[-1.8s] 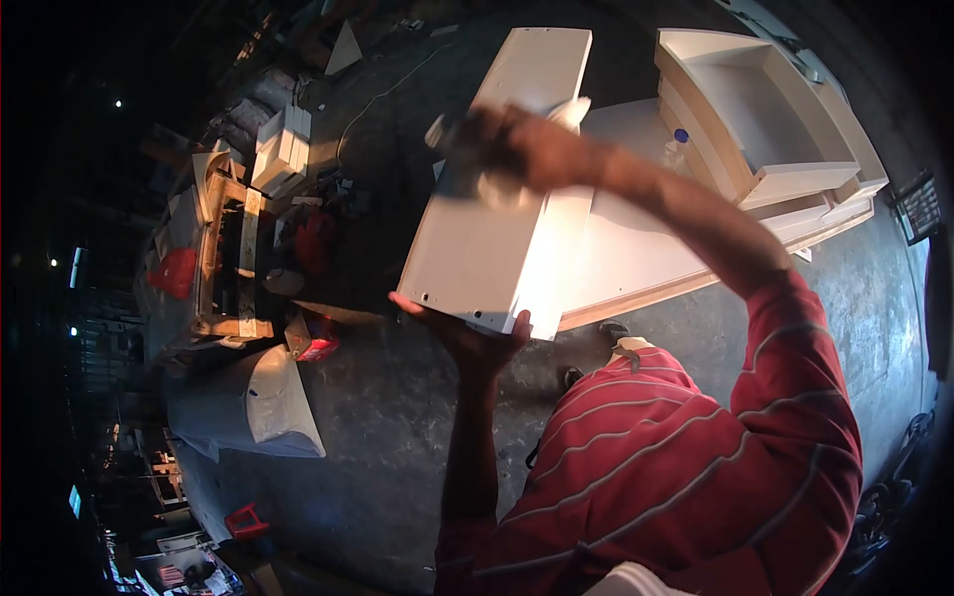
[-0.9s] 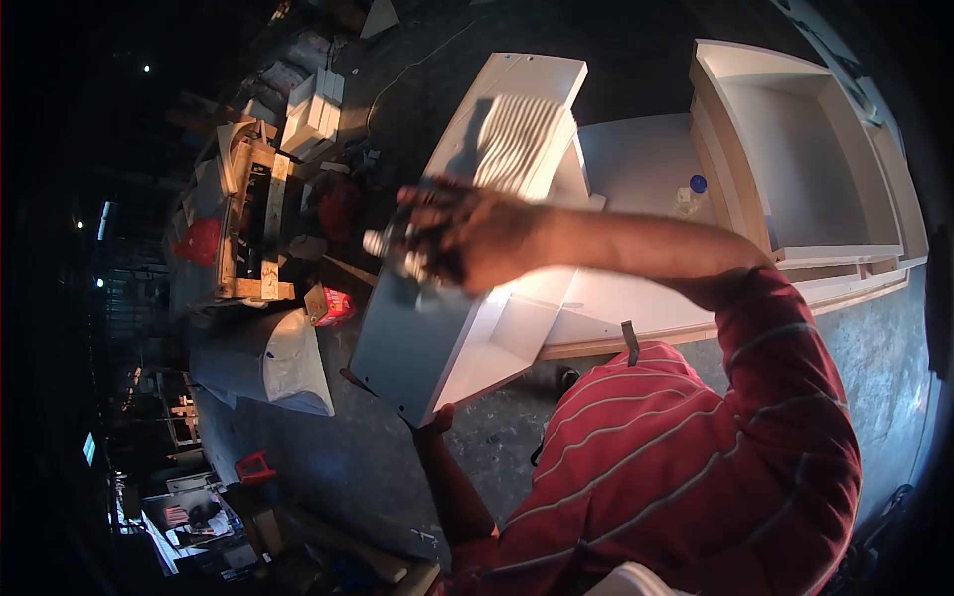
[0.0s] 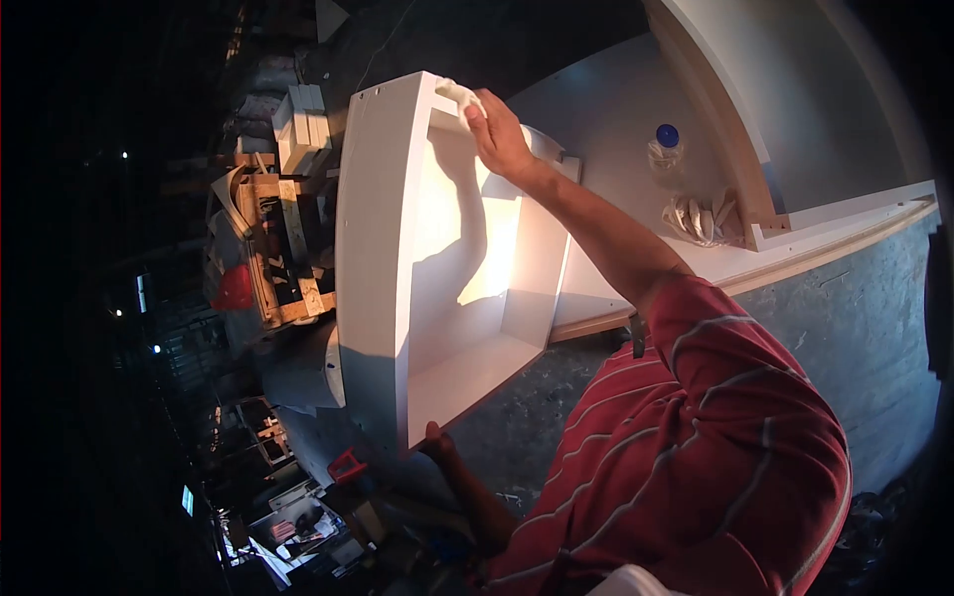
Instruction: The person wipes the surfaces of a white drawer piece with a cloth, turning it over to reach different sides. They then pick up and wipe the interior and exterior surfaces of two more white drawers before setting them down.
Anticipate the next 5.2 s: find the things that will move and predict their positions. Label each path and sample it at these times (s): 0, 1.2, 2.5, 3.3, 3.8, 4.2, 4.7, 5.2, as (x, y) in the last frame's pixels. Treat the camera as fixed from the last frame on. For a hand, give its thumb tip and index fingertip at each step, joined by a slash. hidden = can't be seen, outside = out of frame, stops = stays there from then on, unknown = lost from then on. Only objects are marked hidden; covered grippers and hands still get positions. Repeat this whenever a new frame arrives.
white wooden drawer: (447, 261) (434, 283) (466, 233) (455, 227) (456, 230) (452, 228) (447, 233) (446, 234)
white wiping cloth: (462, 101) (428, 97) (454, 92) (442, 98) (455, 99) (454, 101) (476, 111) (526, 228)
left hand: (424, 421)/(416, 406) (327, 439)/(306, 428) (425, 209)/(381, 122) (426, 205)/(380, 122) (427, 207)/(383, 123) (424, 206)/(381, 124) (413, 204)/(371, 125) (372, 197)/(335, 137)
right hand: (473, 107)/(465, 102) (419, 121)/(425, 95) (442, 100)/(441, 90) (453, 99)/(448, 98) (462, 101)/(466, 106) (464, 103)/(467, 109) (484, 111)/(491, 117) (535, 199)/(518, 207)

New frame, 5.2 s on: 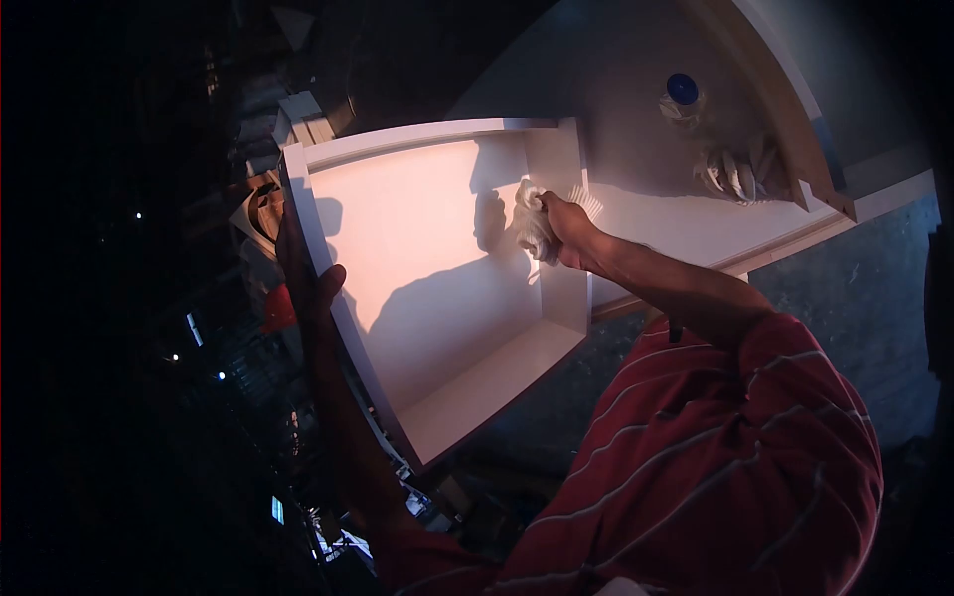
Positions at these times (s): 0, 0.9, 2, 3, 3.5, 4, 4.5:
white wooden drawer: (435, 271) (436, 274) (431, 273) (423, 285) (436, 296) (432, 321) (439, 315)
white wiping cloth: (537, 221) (559, 136) (512, 291) (572, 157) (557, 314) (548, 307) (603, 311)
left hand: (339, 264)/(288, 200) (344, 262)/(289, 199) (340, 263)/(290, 192) (351, 263)/(289, 196) (347, 259)/(314, 205) (353, 276)/(307, 193) (349, 285)/(305, 221)
right hand: (539, 185)/(523, 197) (555, 163)/(549, 154) (526, 285)/(505, 276) (574, 146)/(564, 127) (567, 320)/(564, 314) (556, 310)/(556, 304) (583, 307)/(581, 305)

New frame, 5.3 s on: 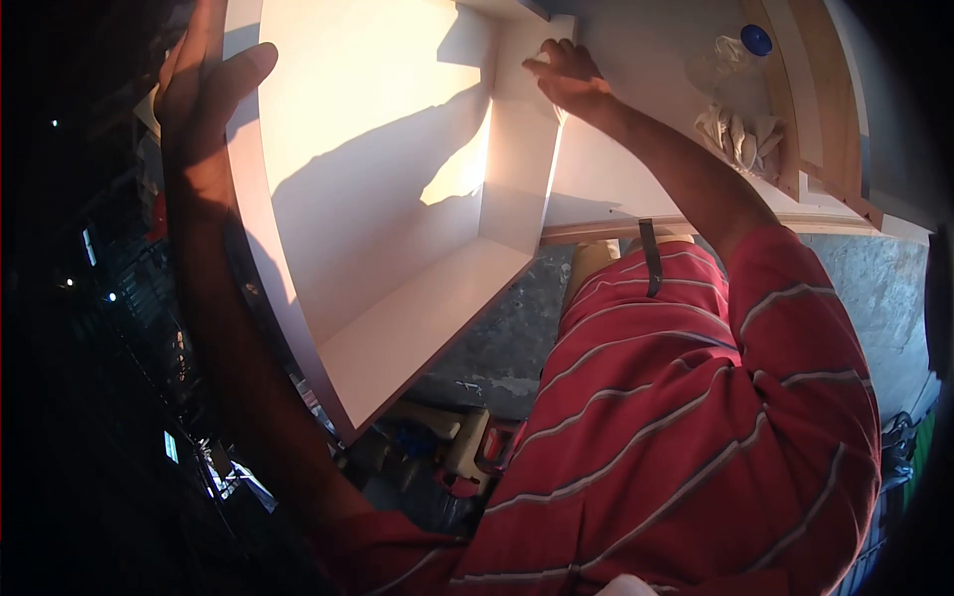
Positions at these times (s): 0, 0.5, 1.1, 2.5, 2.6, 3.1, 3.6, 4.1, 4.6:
white wooden drawer: (388, 179) (389, 147) (374, 142) (372, 141) (376, 143) (370, 147) (380, 147) (391, 202) (346, 296)
white wiping cloth: (546, 67) (565, 178) (521, 88) outside outside outside (529, 23) outside (634, 152)
left hand: (245, 88)/(236, 30) (259, 57)/outside (239, 66)/(214, 6) (247, 73)/outside (255, 68)/outside (263, 55)/outside (320, 39)/outside outside (387, 428)/(308, 383)
right hand: (543, 79)/(527, 67) (535, 197)/(530, 190) (502, 104)/(487, 81) (375, 7)/outside outside outside (526, 9)/outside outside (646, 100)/(610, 68)

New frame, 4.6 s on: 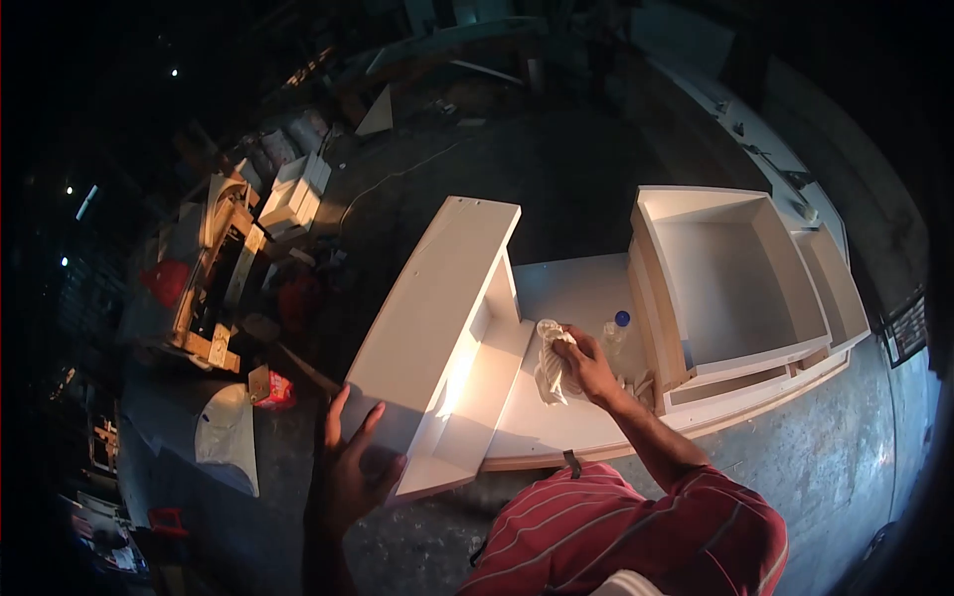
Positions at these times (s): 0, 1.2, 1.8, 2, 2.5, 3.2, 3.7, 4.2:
white wooden drawer: (447, 358) (425, 392) (422, 370) (436, 367) stops
white wiping cloth: (552, 361) (358, 418) (353, 424) (375, 397) (478, 199) (367, 444) (367, 444) (392, 346)
left hand: (403, 458)/(377, 402) (410, 470)/(312, 442) (413, 477)/(323, 428) (414, 475)/(338, 427) (414, 475)/(354, 429) (414, 472)/(323, 432) (419, 474)/(324, 426) (413, 479)/(327, 431)
right hand: (558, 337)/(547, 328) (357, 432)/(354, 395) (359, 446)/(364, 419) (377, 411)/(391, 387) (464, 199)/(471, 190) (366, 448)/(353, 425) (373, 453)/(359, 423) (405, 358)/(391, 339)

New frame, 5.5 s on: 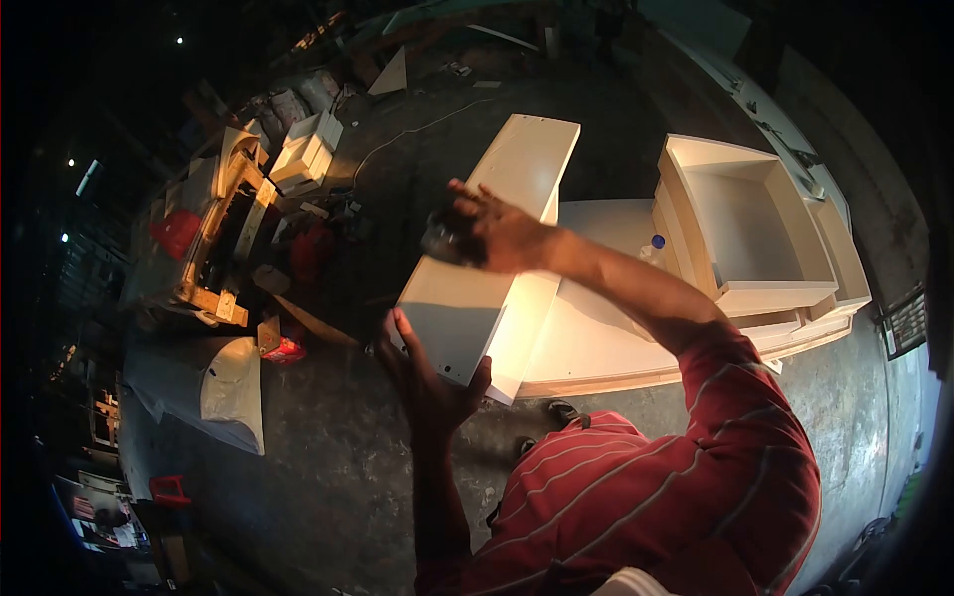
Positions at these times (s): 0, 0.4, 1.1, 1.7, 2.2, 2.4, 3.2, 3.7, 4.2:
white wooden drawer: (492, 261) (488, 276) (492, 261) (482, 271) (500, 249) (525, 226) (535, 219) (532, 220) (526, 224)
white wiping cloth: (447, 241) (496, 177) (416, 373) (533, 125) (557, 179) (612, 132) (541, 166) (577, 179) (544, 187)
left hand: (493, 357)/(400, 305) (494, 369)/(362, 353) (496, 368)/(384, 348) (485, 374)/(395, 340) (454, 402)/(369, 341) (480, 294)/(413, 225) (530, 230)/(485, 173) (524, 238)/(493, 170) (520, 243)/(499, 170)
right hand: (475, 258)/(457, 232) (499, 196)/(489, 170) (439, 369)/(409, 362) (519, 138)/(512, 126) (581, 174)/(566, 167) (624, 131)/(615, 119) (546, 182)/(551, 171) (566, 171)/(580, 158) (533, 183)/(548, 178)

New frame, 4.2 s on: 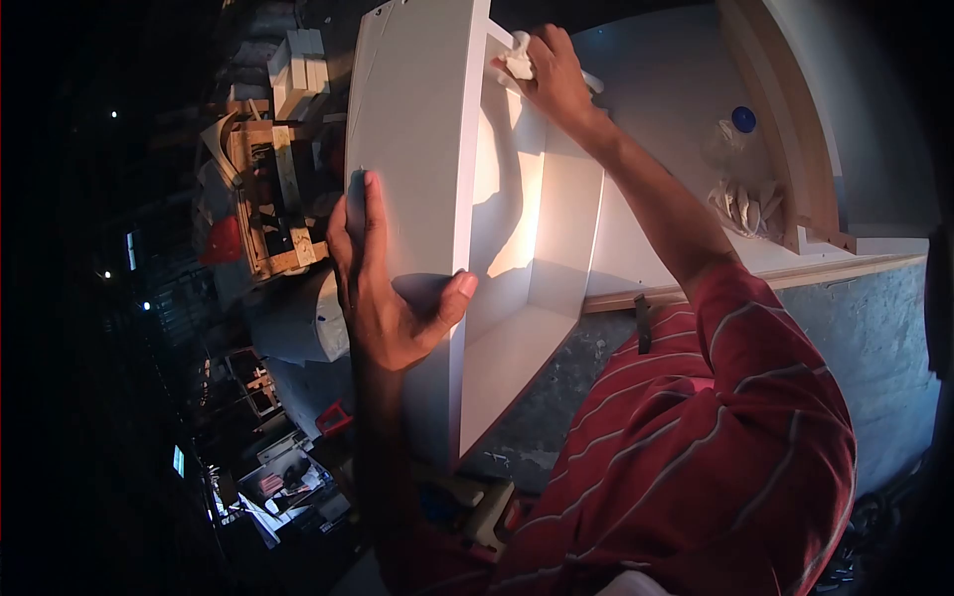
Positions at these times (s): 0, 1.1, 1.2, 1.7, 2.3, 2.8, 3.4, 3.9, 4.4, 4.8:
white wooden drawer: (470, 223) (485, 226) (484, 227) (484, 220) (463, 218) (462, 224) (481, 228) (466, 223) (398, 286) (484, 473)
white wiping cloth: (520, 58) (551, 200) (543, 262) (520, 118) (376, 100) (428, 199) (537, 235) (596, 255) (569, 280) (747, 486)
left hand: (463, 278)/(372, 172) (453, 279)/(370, 168) (454, 279)/(372, 169) (425, 270)/(346, 175) (353, 264)/(317, 192) (372, 264)/(328, 182) (411, 257)/(333, 183) (390, 292)/(332, 209) (324, 383)/(269, 335) (331, 464)/(284, 425)
right hand: (499, 60)/(519, 43) (548, 242)/(537, 211) (547, 296)/(534, 278) (517, 119)/(519, 112) (362, 113)/(354, 80) (421, 220)/(397, 200) (543, 211)/(536, 209) (572, 224)/(586, 223) (560, 265)/(577, 245) (759, 491)/(799, 466)

